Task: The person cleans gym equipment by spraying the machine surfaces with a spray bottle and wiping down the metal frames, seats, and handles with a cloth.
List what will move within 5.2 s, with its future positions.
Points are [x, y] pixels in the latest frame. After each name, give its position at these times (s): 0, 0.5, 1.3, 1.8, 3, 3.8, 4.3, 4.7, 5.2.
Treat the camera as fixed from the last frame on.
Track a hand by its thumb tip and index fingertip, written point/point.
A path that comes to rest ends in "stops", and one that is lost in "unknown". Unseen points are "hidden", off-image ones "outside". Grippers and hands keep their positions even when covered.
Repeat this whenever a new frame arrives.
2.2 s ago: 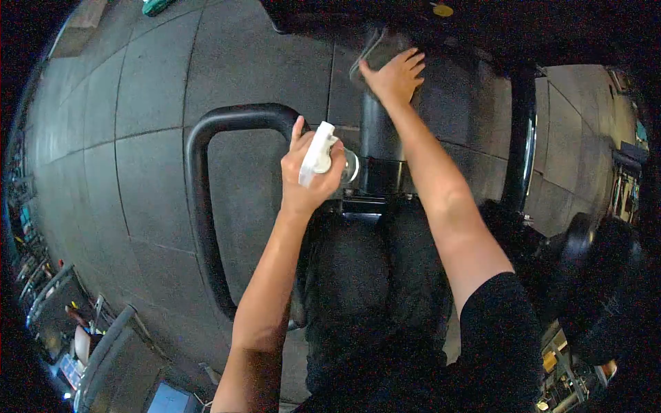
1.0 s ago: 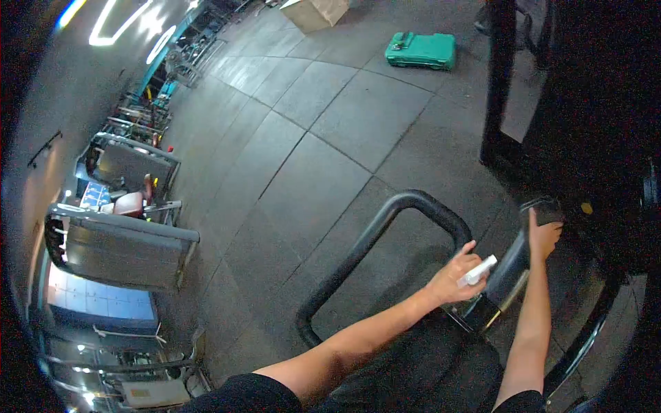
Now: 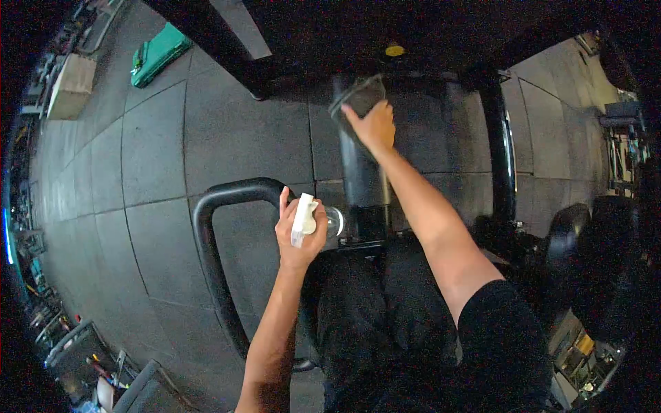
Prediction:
clear spray bottle with white trigger: [315, 220] [318, 219] [319, 219] [321, 219] [320, 216] outside hidden hidden hidden
gray cleaning cloth: [360, 103] [366, 99] [373, 149] [355, 102] [392, 172] hidden hidden hidden hidden
left hand: [319, 210]/[318, 207] [321, 209]/[321, 206] [324, 206]/[324, 205] [325, 207]/[325, 204] [326, 204]/[319, 200] outside unknown
right hand: [344, 112]/[382, 107] [351, 98]/[383, 103] [356, 157]/[390, 152] [334, 118]/[377, 91] [377, 180]/[393, 186] unknown

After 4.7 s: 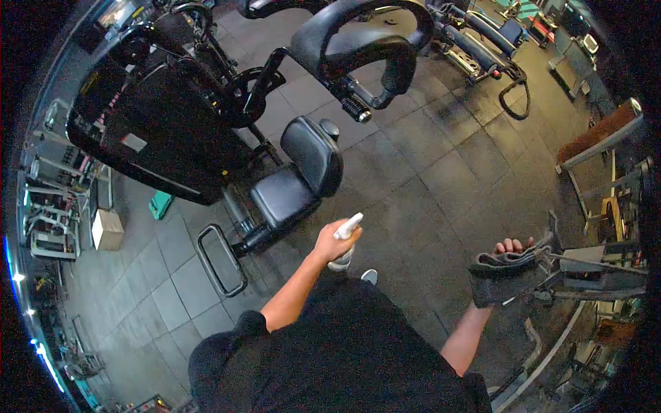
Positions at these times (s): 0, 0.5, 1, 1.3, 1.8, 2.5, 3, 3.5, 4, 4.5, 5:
clear spray bottle with white trigger: [344, 242] [401, 169] [428, 117] [415, 100] [377, 79] [348, 67] [341, 59] [340, 55] [339, 50] [361, 36] [353, 38]
gray cleaning cloth: [511, 274] [495, 164] [475, 109] [474, 80] [432, 56] [343, 21] [282, 35] [260, 49] [316, 72] [348, 123] [330, 91]
left hand: [358, 232]/[353, 229] [417, 163]/[412, 160] [439, 109]/[435, 107] [418, 89]/[413, 89] [368, 68]/[365, 71] [334, 62]/[331, 69] [327, 59]/[329, 67] [327, 57]/[332, 64] [332, 53]/[338, 58] [361, 42]/[365, 44] [350, 44]/[356, 47]
right hand: [528, 257]/[525, 234] [512, 161]/[497, 145] [487, 99]/[473, 91] [483, 76]/[469, 73] [440, 47]/[427, 48] [345, 12]/[335, 19] [280, 23]/[274, 34] [245, 39]/[244, 53] [311, 62]/[296, 80] [350, 116]/[340, 130] [330, 78]/[316, 98]

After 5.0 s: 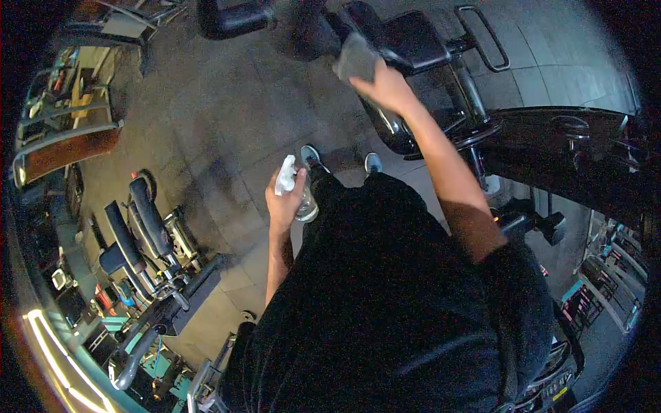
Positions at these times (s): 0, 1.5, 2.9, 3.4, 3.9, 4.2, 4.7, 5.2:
clear spray bottle with white trigger: [295, 190] [291, 192] [299, 189] [307, 197] [289, 188] [302, 193] [289, 201] [297, 208]
gray cleaning cloth: [357, 60] [369, 67] [350, 38] [384, 103] [355, 42] [349, 53] [381, 77] [351, 46]
left hand: [304, 171]/[297, 170] [296, 174]/[290, 174] [302, 171]/[295, 173] [311, 179]/[304, 179] [293, 169]/[286, 171] [307, 177]/[301, 178] [293, 184]/[288, 186] [301, 191]/[294, 189]
right hand: [355, 82]/[379, 65] [361, 79]/[389, 76] [344, 33]/[346, 29] [376, 124]/[405, 110] [340, 41]/[352, 31] [344, 42]/[354, 31] [374, 83]/[401, 82] [348, 32]/[357, 25]

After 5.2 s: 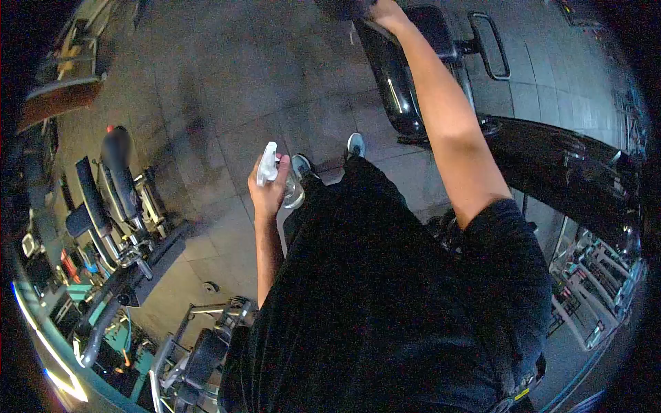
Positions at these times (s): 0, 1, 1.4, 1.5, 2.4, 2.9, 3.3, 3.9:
clear spray bottle with white trigger: [279, 177] [280, 178] [273, 172] [271, 169] [274, 173] [228, 176] [217, 146] [223, 31]
gray cleaning cloth: [362, 23] [358, 18] [398, 87] [390, 69] [403, 92] [390, 36] [420, 96] [447, 168]
left hand: [286, 159]/[278, 156] [288, 159]/[280, 159] [283, 155]/[278, 152] [279, 151]/[275, 150] [282, 155]/[276, 154] [235, 161]/[231, 159] [226, 129]/[223, 128] [242, 19]/[241, 18]
right hand: [363, 9]/[373, 5] [349, 9]/[373, 3] [384, 102]/[415, 98] [376, 79]/[408, 81] [391, 110]/[419, 100] [377, 33]/[413, 36] [410, 101]/[438, 104] [443, 169]/[445, 171]

